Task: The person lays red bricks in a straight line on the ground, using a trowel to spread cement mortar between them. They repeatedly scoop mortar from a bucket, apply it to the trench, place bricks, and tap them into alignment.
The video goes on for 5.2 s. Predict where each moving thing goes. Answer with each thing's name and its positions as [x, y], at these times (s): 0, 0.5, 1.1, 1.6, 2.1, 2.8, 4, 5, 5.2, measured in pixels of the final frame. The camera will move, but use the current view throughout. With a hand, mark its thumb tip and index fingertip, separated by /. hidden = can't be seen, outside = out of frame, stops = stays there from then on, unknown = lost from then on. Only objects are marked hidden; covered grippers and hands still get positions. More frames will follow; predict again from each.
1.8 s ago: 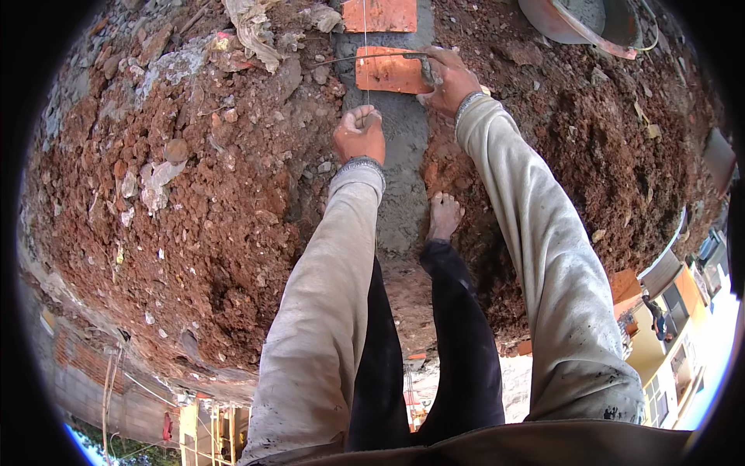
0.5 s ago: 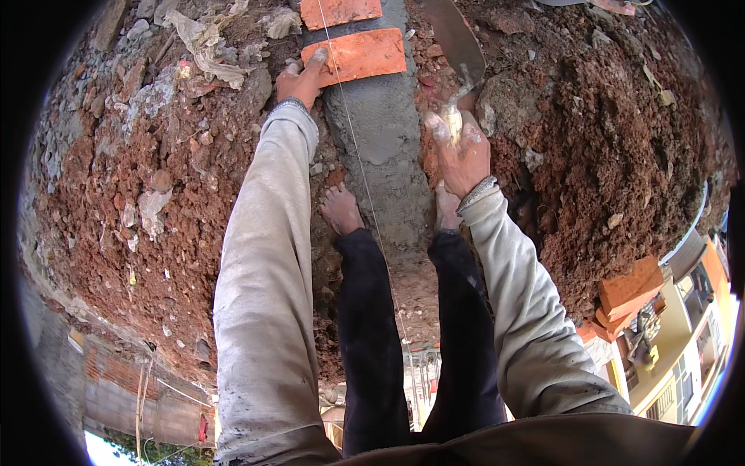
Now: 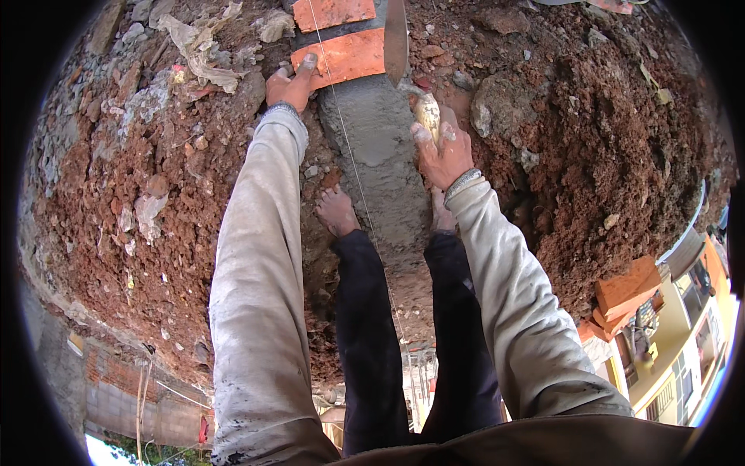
steel trowel with wooden handle: [405, 72] [383, 81] [380, 77] [375, 85] [383, 86] [378, 87] [373, 71] [396, 133] [384, 112]
red brick: [340, 58] [336, 57] [335, 55] [334, 53] [335, 60] [336, 56] [337, 57] [335, 51] [324, 51]
left hand: [311, 59]/[294, 69] [305, 57]/[291, 69] [311, 59]/[283, 70] [313, 64]/[279, 66] [312, 61]/[284, 61] [317, 66]/[282, 62] [319, 63]/[274, 64] [332, 99]/[352, 56] [325, 98]/[344, 51]
right hand: [415, 133]/[431, 126] [400, 130]/[413, 130] [401, 119]/[415, 105] [398, 128]/[412, 112] [402, 126]/[412, 111] [395, 131]/[410, 108] [393, 113]/[407, 99] [416, 193]/[434, 174] [404, 164]/[424, 140]

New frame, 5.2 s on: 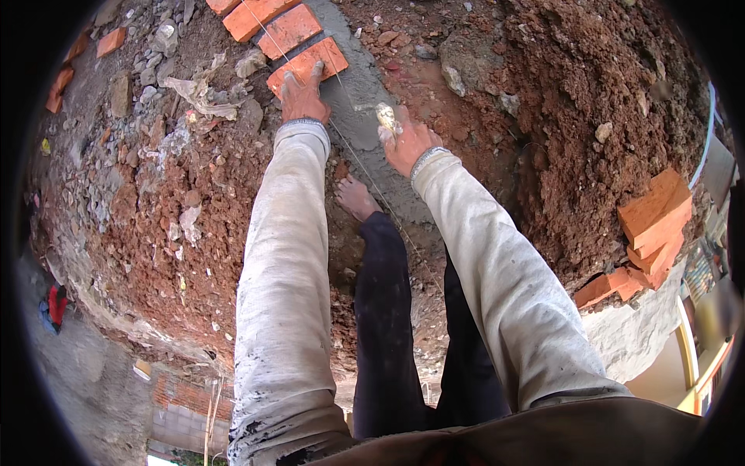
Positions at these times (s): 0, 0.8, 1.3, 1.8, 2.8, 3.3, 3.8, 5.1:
steel trowel with wooden handle: [359, 100] [474, 186] [696, 148] [718, 226] [423, 53] [385, 60] [377, 64] [374, 120]
orange-red brick: [654, 209] [654, 209] [649, 203] [667, 232] [383, 100] [344, 101] [343, 100] [336, 105]
thin white guide string: [349, 149] [349, 149] [349, 149] [349, 149] [349, 149] [357, 147] [366, 158] [366, 158]
left hand: [315, 104]/[316, 63] [320, 115]/[302, 79] [617, 221]/[605, 219] [640, 236]/[637, 225] [353, 136]/[338, 138] [348, 139]/[358, 149] [314, 109]/[309, 109] [325, 124]/[297, 105]
right hand: [388, 138]/[403, 114] [492, 247]/[509, 221] [667, 178]/[682, 193] [695, 243]/[710, 240] [413, 94]/[420, 83] [373, 93]/[378, 85] [371, 93]/[390, 84] [393, 138]/[404, 127]

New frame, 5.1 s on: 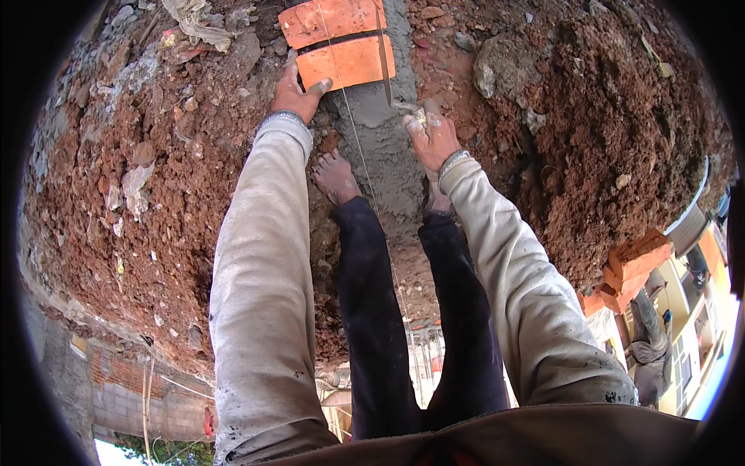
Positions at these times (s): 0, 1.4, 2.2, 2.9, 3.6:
steel trowel with wooden handle: [391, 93] [396, 89] [390, 89] [648, 276] [704, 274]
orange-red brick: [639, 254] [639, 254] [639, 254] [639, 254] [655, 257]
left hand: [327, 83]/[296, 53] [332, 80]/[297, 53] [327, 69]/[300, 58] [328, 144]/[311, 124] [484, 295]/[476, 275]
right hand: [409, 120]/[421, 110] [413, 115]/[422, 108] [407, 115]/[415, 105] [617, 300]/[613, 303] [678, 274]/[671, 270]

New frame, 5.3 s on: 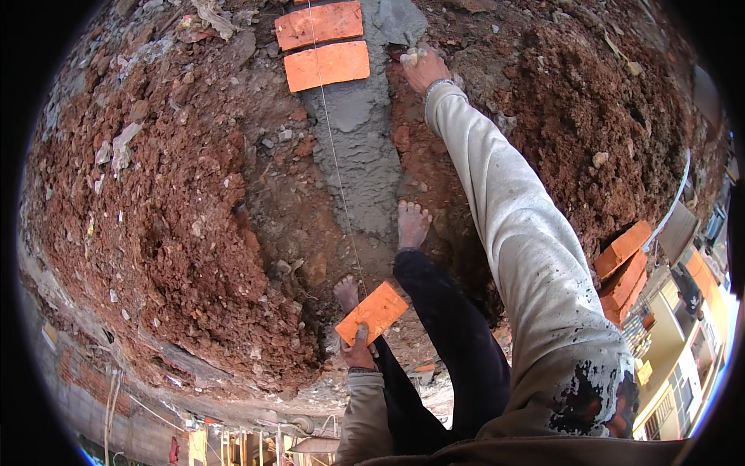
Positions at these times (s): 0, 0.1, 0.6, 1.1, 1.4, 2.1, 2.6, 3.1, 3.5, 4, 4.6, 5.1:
steel trowel with wooden handle: [405, 30] [408, 39] [400, 3] [411, 76] [367, 135] [369, 148] [390, 145] [407, 102] [404, 113] [430, 90] [401, 75] [407, 101]
orange-red brick: [371, 315] [373, 315] [376, 316] [387, 331] [383, 339] [371, 349] [371, 350] [363, 349] [361, 350] [364, 347] [368, 345] [361, 348]
left hand: [361, 324]/[357, 323] [363, 327]/[359, 325] [364, 331]/[364, 330] [379, 347]/[377, 344] [371, 356]/[370, 352] [360, 364]/[362, 359] [358, 364]/[364, 361] [351, 364]/[355, 360] [351, 363]/[354, 360] [350, 363]/[356, 358] [355, 357]/[360, 354] [350, 362]/[352, 358]
right hand: [406, 61]/[418, 53] [407, 75]/[416, 69] [398, 23]/[409, 25] [424, 109]/[418, 115] [372, 185]/[383, 171] [386, 171]/[385, 171] [406, 174]/[416, 166] [406, 129]/[407, 133] [411, 136]/[407, 138] [413, 133]/[424, 121] [403, 103]/[405, 97] [403, 138]/[406, 131]

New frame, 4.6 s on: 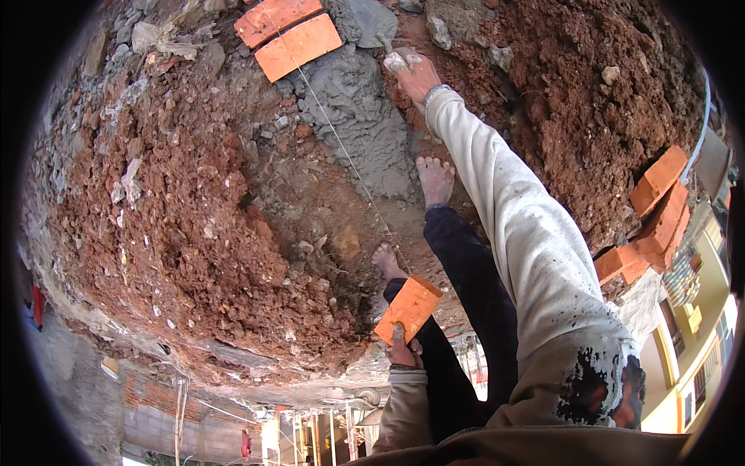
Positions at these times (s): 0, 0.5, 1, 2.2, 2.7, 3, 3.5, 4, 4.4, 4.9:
steel trowel with wooden handle: [378, 33] [391, 56] [369, 108] [385, 106] [358, 98] [366, 108] [401, 151] [425, 134] [390, 137] [384, 126]
orange-red brick: [407, 311] [401, 315] [400, 326] [423, 316] [419, 319] [418, 319] [416, 320] [404, 321] stops
left hand: [394, 325]/[400, 321] [390, 331]/[393, 327] [389, 342]/[396, 336] [412, 333]/[417, 324] [406, 338]/[414, 330] [406, 336]/[414, 327] [402, 339]/[409, 329] [391, 339]/[399, 331] stops
right hand: [388, 60]/[390, 54] [398, 95]/[401, 86] [375, 153]/[388, 133] [400, 124]/[404, 131] [381, 116]/[392, 104] [401, 117]/[400, 107] [426, 160]/[435, 147] [428, 171]/[440, 157] [391, 181]/[400, 166] [403, 147]/[406, 157]

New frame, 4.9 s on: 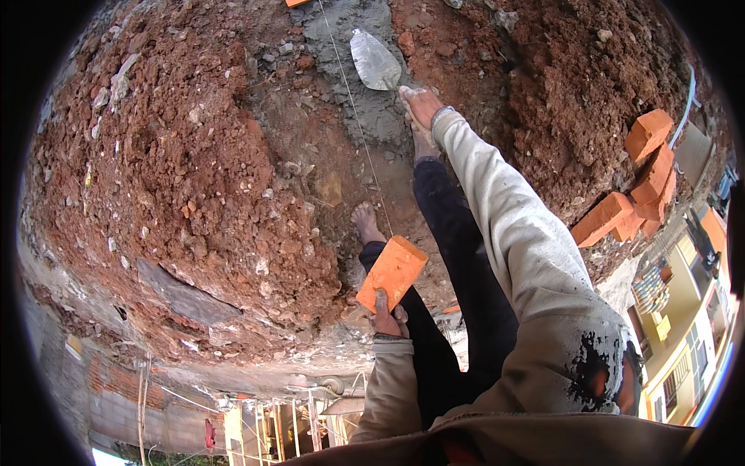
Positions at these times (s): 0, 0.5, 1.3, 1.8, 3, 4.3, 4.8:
steel trowel with wooden handle: [384, 72] [376, 89] [407, 89] [545, 231] hidden [614, 460] [581, 423]
orange-red brick: [391, 275] [391, 273] [391, 270] [390, 358] hidden [224, 409] [219, 354]
left hand: [378, 293]/[383, 288] [377, 292]/[386, 286] [372, 291]/[380, 284] [353, 313]/[346, 301] [348, 307]/[318, 303] [235, 362]/[218, 354] [256, 314]/[237, 308]
right hand: [401, 93]/[401, 106] [398, 103]/[404, 100] [426, 109]/[436, 106] [543, 281]/[550, 264] unknown

